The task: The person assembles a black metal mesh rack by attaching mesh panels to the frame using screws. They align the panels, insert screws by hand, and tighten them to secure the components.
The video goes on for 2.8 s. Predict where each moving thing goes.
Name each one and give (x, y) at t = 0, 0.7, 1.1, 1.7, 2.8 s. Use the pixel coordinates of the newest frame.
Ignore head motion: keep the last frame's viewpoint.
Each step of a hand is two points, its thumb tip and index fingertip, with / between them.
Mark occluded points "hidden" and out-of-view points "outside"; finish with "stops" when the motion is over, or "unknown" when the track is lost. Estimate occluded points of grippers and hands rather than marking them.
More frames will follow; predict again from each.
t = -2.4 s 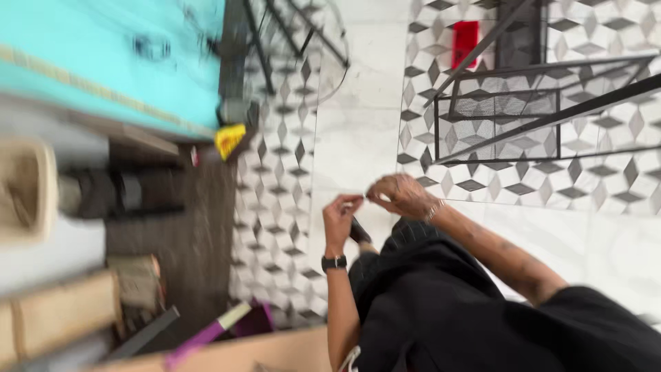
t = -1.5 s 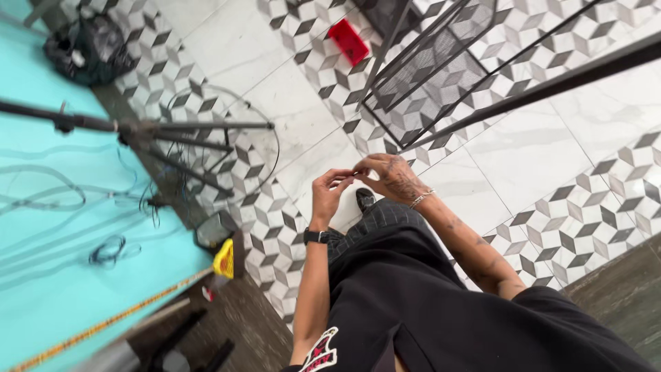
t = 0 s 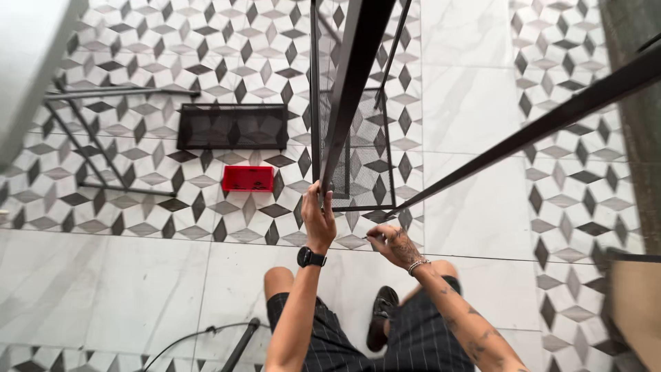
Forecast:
black mesh shelf panel: (333, 119) (333, 119) (333, 119) (333, 119) (358, 164)
small black screw: (367, 238) (356, 192) (358, 183) (347, 193) (339, 201)
left hand: (331, 190)/(323, 180) (327, 190)/(324, 178) (308, 171)/(303, 159) (314, 179)/(305, 155) (314, 156)/(317, 154)
right hand: (369, 239)/(370, 235) (355, 194)/(357, 191) (357, 188)/(361, 185) (349, 196)/(352, 192) (341, 204)/(340, 201)

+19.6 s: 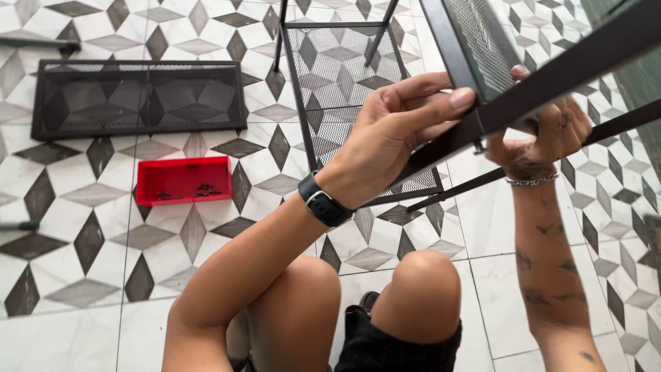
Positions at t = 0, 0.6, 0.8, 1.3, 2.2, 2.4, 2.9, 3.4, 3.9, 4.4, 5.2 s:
black mesh shelf panel: (477, 46) (439, 35) (428, 34) (447, 52) (482, 62) (484, 72) (487, 76) (483, 76) (479, 77) (482, 79) (489, 94)
left hand: (455, 99)/(469, 85) (473, 71)/(457, 97) (462, 63)/(455, 102) (458, 69)/(472, 86) (473, 73)/(485, 91) (475, 72)/(489, 94) (478, 77)/(492, 99) (475, 76)/(486, 97) (470, 77)/(479, 100) (473, 78)/(482, 100) (472, 80)/(488, 99)
right hand: (497, 118)/(523, 88) (445, 114)/(467, 101) (454, 110)/(480, 90) (462, 170)/(528, 132) (492, 158)/(506, 166) (494, 159)/(509, 169) (476, 154)/(481, 171) (472, 156)/(490, 180) (483, 159)/(485, 190) (471, 146)/(479, 163) (489, 148)/(467, 170)

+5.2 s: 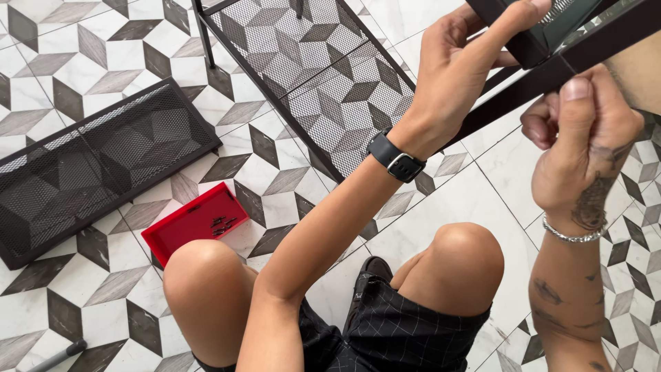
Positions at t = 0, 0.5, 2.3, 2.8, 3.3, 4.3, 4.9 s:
black mesh shelf panel: (542, 21) (554, 44) (433, 15) hidden hidden (371, 91) hidden
left hand: (524, 14)/(536, 24) (529, 13)/(518, 32) (502, 5)/(456, 25) unknown
right hand: (579, 81)/(550, 106) (584, 107)/(551, 139) (539, 76)/(549, 75) (518, 102)/(517, 92) (491, 116)/(496, 105) (267, 226)/(262, 211) (228, 222)/(220, 216)

